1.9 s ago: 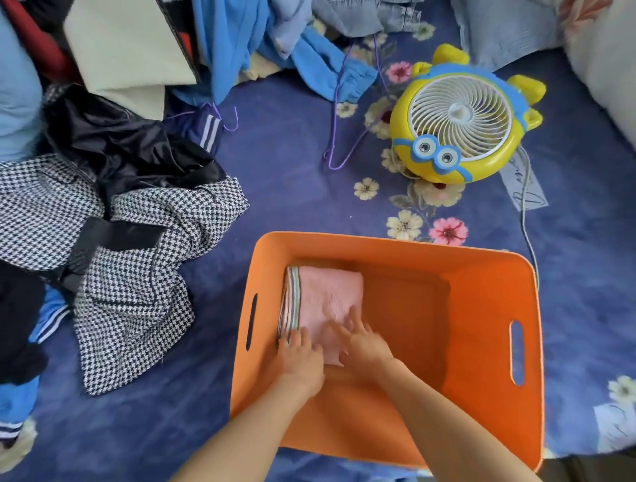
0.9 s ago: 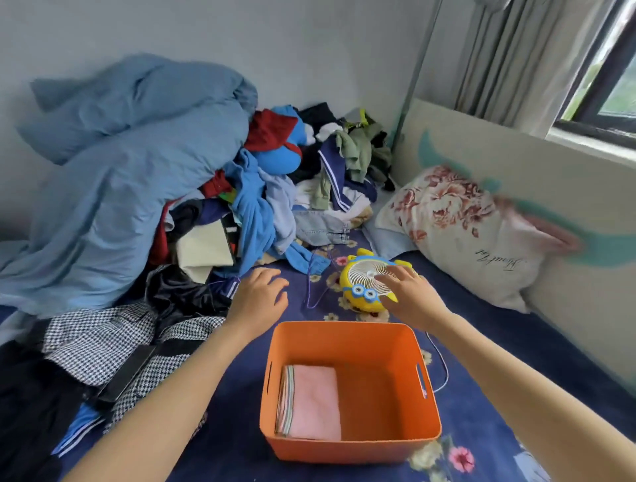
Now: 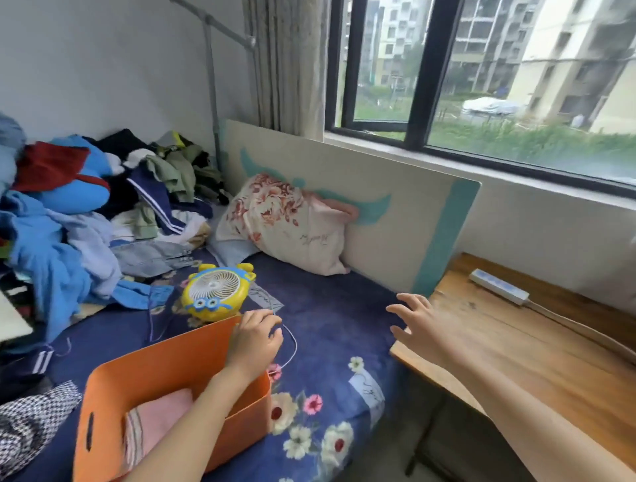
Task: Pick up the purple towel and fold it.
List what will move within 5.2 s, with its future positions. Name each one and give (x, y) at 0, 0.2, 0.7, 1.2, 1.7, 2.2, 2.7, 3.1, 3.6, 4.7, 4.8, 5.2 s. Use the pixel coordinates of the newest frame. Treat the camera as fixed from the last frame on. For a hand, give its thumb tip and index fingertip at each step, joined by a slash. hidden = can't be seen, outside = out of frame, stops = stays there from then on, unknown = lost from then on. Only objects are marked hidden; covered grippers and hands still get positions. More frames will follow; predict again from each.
left hand: (279, 332)/(280, 337) (380, 357)/(371, 359) outside outside outside outside outside outside outside outside outside unknown
right hand: (392, 326)/(387, 307) (500, 376)/(493, 353) outside outside outside outside outside outside outside unknown

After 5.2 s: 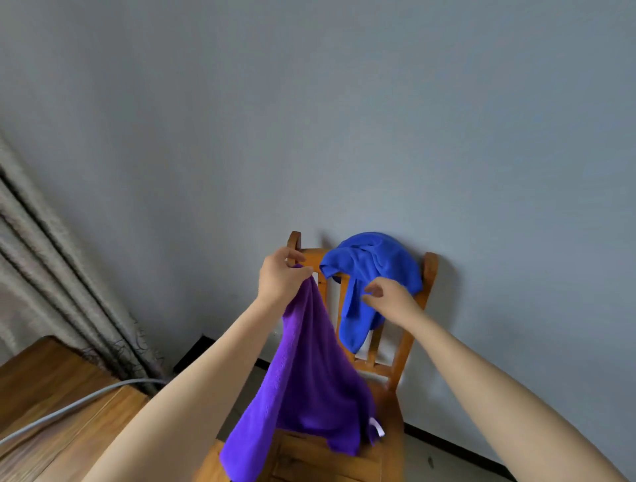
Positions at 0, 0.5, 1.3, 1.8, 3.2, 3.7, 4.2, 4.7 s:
purple towel: (306, 378) (309, 372) (320, 378) (318, 374) (314, 296) (375, 446) outside (350, 453)
left hand: (309, 266)/(307, 259) (298, 292)/(294, 281) (245, 326)/(247, 315) (249, 319)/(259, 310) (188, 250)/(197, 246) outside outside (264, 435)/(269, 434)
right hand: (362, 297)/(364, 294) (328, 346)/(334, 342) (329, 341)/(327, 348) (344, 337)/(339, 324) (432, 226)/(414, 220) (490, 386)/(484, 394) (442, 434)/(437, 430) (400, 395)/(403, 398)

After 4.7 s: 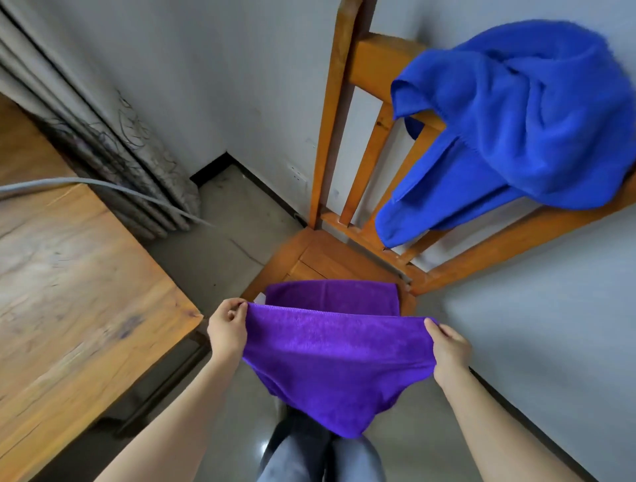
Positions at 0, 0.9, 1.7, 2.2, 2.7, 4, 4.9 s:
purple towel: (336, 350) (330, 339) (328, 330) (328, 315) (327, 294) (318, 330) (319, 335)
left hand: (240, 301)/(247, 300) (263, 292)/(264, 293) (259, 285)/(264, 283) unknown
right hand: (425, 320)/(426, 321) (390, 285)/(399, 285) (389, 287)/(395, 287) unknown

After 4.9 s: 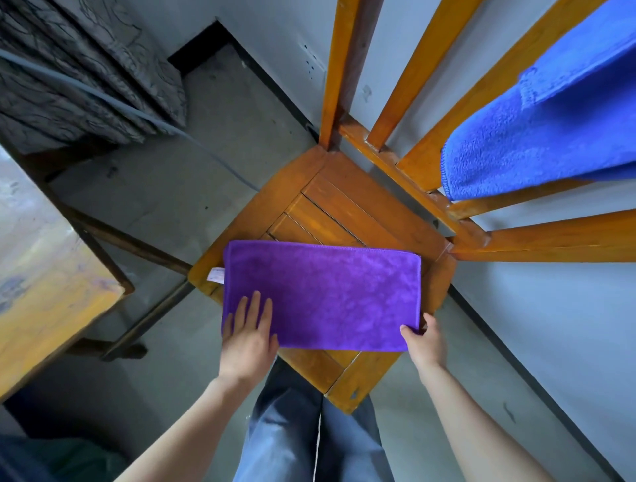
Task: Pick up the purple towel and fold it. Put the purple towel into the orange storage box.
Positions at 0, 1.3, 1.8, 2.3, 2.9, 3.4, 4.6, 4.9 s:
purple towel: (322, 296) (315, 309) (312, 309) (310, 304) (346, 321) hidden hidden hidden
left hand: (268, 354)/(261, 320) (264, 300)/(279, 296) (295, 347)/(284, 307) (294, 345)/(306, 320) (283, 378)/(300, 326) unknown
right hand: (403, 325)/(423, 314) (296, 344)/(305, 344) (336, 358)/(333, 331) (351, 355)/(338, 332) (400, 342)/(375, 323) unknown

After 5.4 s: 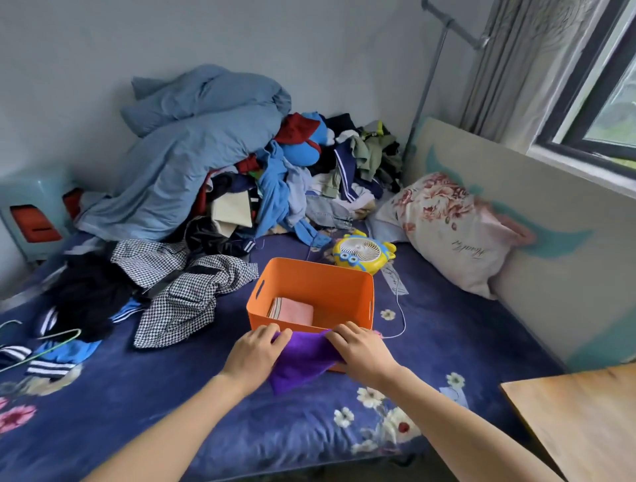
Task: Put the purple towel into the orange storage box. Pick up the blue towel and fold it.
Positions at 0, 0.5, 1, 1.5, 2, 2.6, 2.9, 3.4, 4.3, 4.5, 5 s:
purple towel: (303, 358) (311, 298) (304, 284) (290, 308) (291, 309) (291, 309) (291, 309) (291, 309) hidden hidden hidden
left hand: (259, 370)/(283, 334) (284, 284)/(299, 276) (272, 294)/(291, 281) (270, 327)/(277, 317) (274, 331)/(277, 329) (287, 297)/(289, 292) (317, 283)/(320, 277) (433, 334)/(442, 324) unknown
right hand: (332, 372)/(329, 344) (333, 305)/(332, 287) (321, 295)/(320, 285) (298, 335)/(296, 323) (305, 334)/(301, 329) (331, 305)/(330, 299) (371, 330)/(374, 316) (527, 424)/(543, 406) unknown

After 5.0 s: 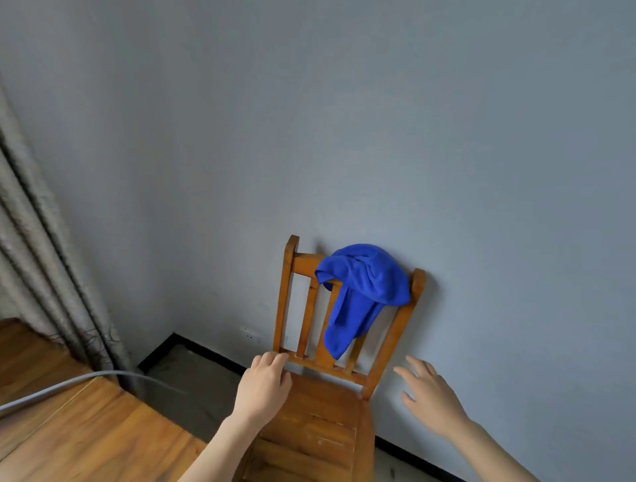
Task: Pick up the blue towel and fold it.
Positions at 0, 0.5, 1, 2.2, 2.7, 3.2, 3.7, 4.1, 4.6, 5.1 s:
blue towel: (361, 288) (361, 288) (359, 284) (353, 428) (353, 446) (355, 481) (347, 434) (404, 459) (402, 429) (386, 395)
left hand: (290, 362)/(291, 343) (340, 311)/(342, 291) (372, 289)/(372, 262) (343, 376)/(342, 366) (347, 406)/(342, 403) (372, 347)/(364, 339) (334, 350)/(333, 358) (364, 371)/(368, 341) (364, 400)/(367, 399) (363, 399)/(358, 407)
right hand: (397, 381)/(388, 353) (394, 331)/(392, 302) (391, 310)/(384, 285) (383, 372)/(365, 366) (401, 389)/(375, 380) (392, 456)/(372, 386) (378, 377)/(379, 381) (389, 360)/(371, 361) (439, 287)/(423, 283) (414, 274)/(401, 267)

